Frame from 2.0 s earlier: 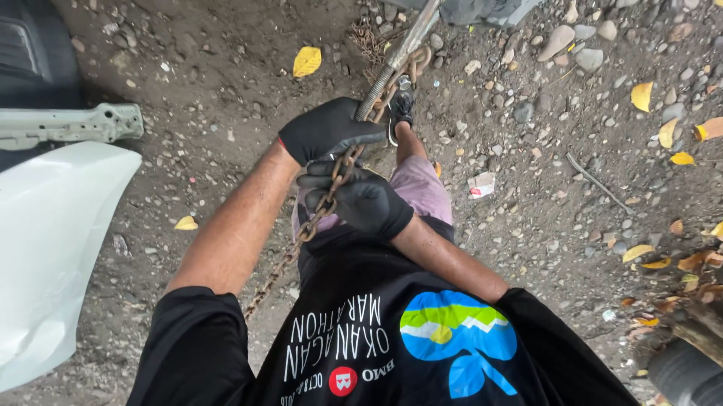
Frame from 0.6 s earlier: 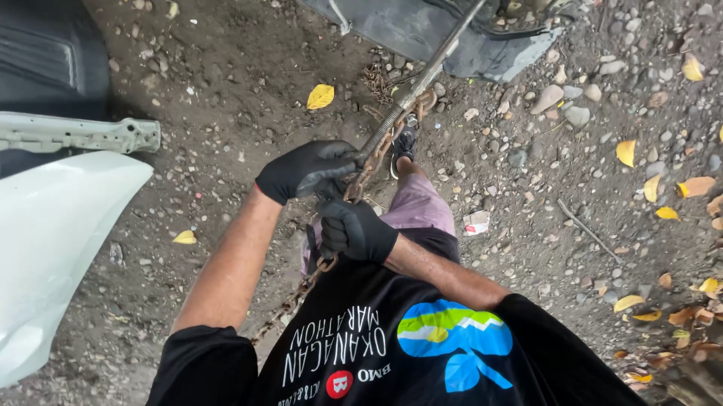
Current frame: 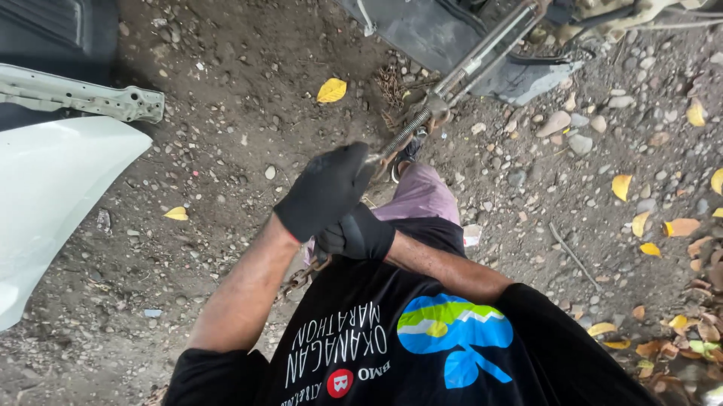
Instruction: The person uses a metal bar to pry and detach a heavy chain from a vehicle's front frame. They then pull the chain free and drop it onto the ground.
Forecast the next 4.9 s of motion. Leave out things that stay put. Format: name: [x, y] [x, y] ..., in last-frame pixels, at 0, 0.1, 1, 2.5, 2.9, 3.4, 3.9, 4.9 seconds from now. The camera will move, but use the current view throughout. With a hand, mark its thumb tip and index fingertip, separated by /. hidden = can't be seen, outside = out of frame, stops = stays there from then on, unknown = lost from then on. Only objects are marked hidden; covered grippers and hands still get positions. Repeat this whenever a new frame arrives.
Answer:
long rusty chain: [316, 264] [358, 192] [360, 196] [375, 180] [372, 184] [374, 179] [382, 170] [380, 172]
dark steel turnbuckle: [481, 56] [468, 55] [447, 78] [457, 75] [454, 74] [455, 73] [464, 69] [471, 61]
left hand: [372, 172]/[361, 162] [359, 159]/[352, 153] [368, 165]/[377, 164] [374, 151]/[370, 162] [366, 156]/[371, 166] [368, 154]/[364, 158] [381, 155]/[377, 163] [370, 149]/[376, 163]
right hand: [321, 208]/[342, 225] [318, 211]/[341, 225] [326, 219]/[344, 235] [397, 156]/[387, 159] [396, 157]/[390, 168] [399, 148]/[392, 165] [400, 147]/[386, 158] [439, 123]/[452, 102]

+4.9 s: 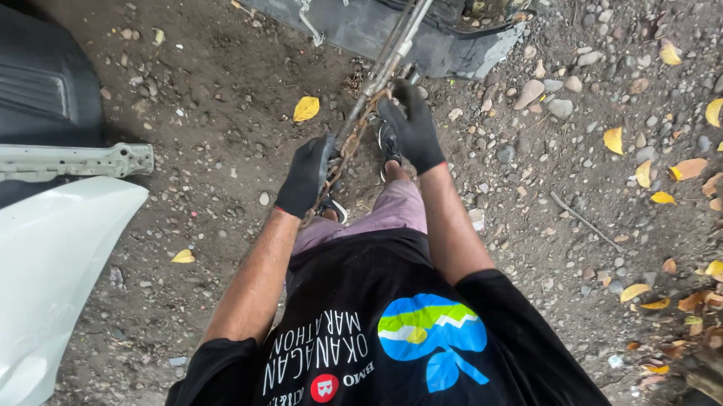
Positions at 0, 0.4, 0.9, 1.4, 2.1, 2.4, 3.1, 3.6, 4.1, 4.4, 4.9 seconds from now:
long rusty chain: [341, 160] [342, 157] [342, 153] [350, 142] [338, 176] [339, 169] [297, 246] [298, 238] [298, 249] [276, 245] [290, 233]
dark steel turnbuckle: [398, 36] [393, 37] [393, 37] [410, 17] [400, 47] [395, 32] [399, 37] [400, 30] [400, 30] [391, 40] [467, 33]
left hand: [325, 139]/[336, 153] [328, 138]/[339, 155] [333, 143]/[337, 153] [349, 162]/[342, 147] [326, 134]/[352, 159] [327, 140]/[345, 152] [330, 142]/[352, 159] [348, 170]/[342, 175] [347, 172]/[342, 184] [338, 168]/[325, 177] [343, 164]/[335, 161]
right hand: [384, 101]/[395, 80] [379, 106]/[372, 124] [365, 115]/[369, 120] [415, 31]/[416, 42] [408, 50]/[375, 69] [358, 70]/[389, 73] [373, 143]/[376, 107] [359, 124]/[365, 103] [351, 125]/[361, 102] [348, 130]/[355, 106] [419, 137]/[428, 118]

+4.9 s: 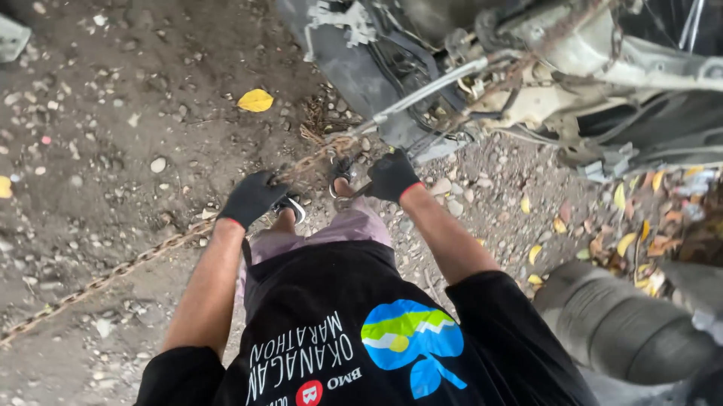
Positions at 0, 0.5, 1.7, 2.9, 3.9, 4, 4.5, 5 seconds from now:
long rusty chain: [198, 230] [205, 217] [206, 233] [193, 240] [290, 174] [289, 176] [282, 161] [251, 192]
silver turnbuckle: [429, 90] [429, 90] [429, 90] [429, 90] [444, 80] [446, 80] [457, 69] [467, 73]
dark steel turnbuckle: [435, 138] [430, 118] [439, 111] stops
left hand: [288, 185]/[278, 178] [282, 179]/[267, 178] [332, 173]/[322, 177] [322, 178]/[314, 173] [337, 130]/[340, 123] [337, 135]/[339, 133] [334, 121]/[328, 119] [354, 141]/[353, 132]
right hand: [363, 193]/[377, 182] [381, 147]/[385, 148] [350, 166]/[342, 154] [339, 163]/[334, 168] [334, 161]/[332, 155] [335, 161]/[332, 152] [321, 153]/[322, 136] [349, 148]/[329, 126]

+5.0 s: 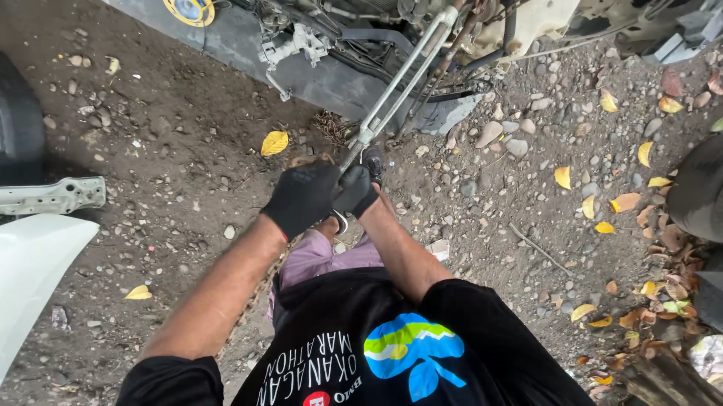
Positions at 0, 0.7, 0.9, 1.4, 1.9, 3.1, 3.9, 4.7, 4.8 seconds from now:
long rusty chain: [271, 271] [303, 222] [308, 231] [314, 211] [309, 207] [298, 242] [318, 194] [347, 192] [343, 195]
left hand: [339, 183]/[335, 174] [324, 177]/[317, 171] [326, 186]/[322, 185] [301, 182]/[309, 179] [305, 195]/[304, 185] [308, 206]/[297, 191] [337, 203]/[300, 155] [335, 190]/[346, 194] [345, 196]/[347, 199]
right hand: [348, 178]/[319, 167] [360, 150]/[337, 164] [355, 146]/[338, 149] [351, 148]/[347, 146] [340, 144]/[333, 139] [341, 145]/[346, 157] [349, 126]/[337, 140] [388, 96]/[391, 98] [395, 100]/[385, 95]

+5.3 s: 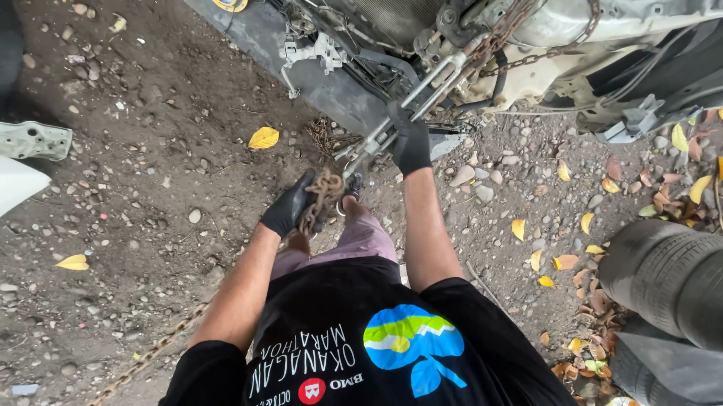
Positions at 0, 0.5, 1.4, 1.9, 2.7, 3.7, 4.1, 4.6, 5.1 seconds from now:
long rusty chain: [316, 203] [218, 276] [228, 296] [235, 272] [245, 279] [150, 380] [127, 388] [145, 355] [121, 346]
silver turnbuckle: [416, 104] [410, 98] [423, 97] [426, 90] [373, 148] [217, 222] [196, 265] [195, 253] [173, 279]
left hand: [313, 173]/[324, 204] [315, 172]/[319, 198] [345, 207]/[344, 202] [339, 197]/[336, 191] [311, 236]/[302, 238] [223, 326]/[218, 325] [198, 336]/[194, 331] [158, 308]/[197, 303] [154, 292]/[187, 292]
right hand: [396, 106]/[390, 120] [392, 110]/[374, 107] [397, 87]/[392, 97] [409, 88]/[396, 102] [355, 158]/[352, 156] [203, 224]/[199, 233] [192, 269]/[200, 279] [197, 266]/[193, 277] [193, 287]/[198, 282]

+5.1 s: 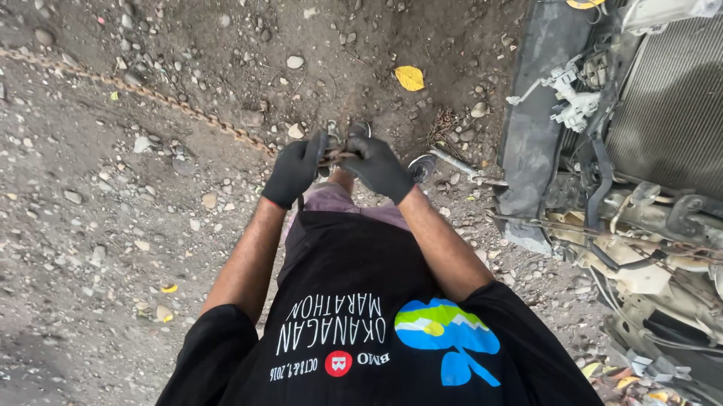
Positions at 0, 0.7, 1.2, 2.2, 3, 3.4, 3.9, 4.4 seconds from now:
long rusty chain: [243, 138] [245, 122] [283, 124] [304, 133] [430, 181] [428, 196] [396, 178] [316, 159]
silver turnbuckle: [334, 138] [356, 138] [366, 167] [397, 159] [435, 158] hidden hidden hidden
dark steel turnbuckle: [549, 226] [549, 226] [549, 226] [549, 226] [549, 226] [549, 226] [564, 230] [552, 219]
left hand: [320, 134]/[324, 155] [343, 124]/[348, 128] [373, 171]/[368, 157] [346, 172]/[344, 162] [437, 211]/[432, 177] [435, 213]/[428, 199] [403, 201]/[394, 192] [390, 188]/[381, 177]
right hand: [341, 161]/[342, 159] [368, 164]/[364, 166] [376, 170]/[375, 174] [423, 173]/[413, 168] [456, 195]/[458, 179] [449, 198]/[451, 181] [554, 225]/[548, 226] [559, 214]/[552, 205]

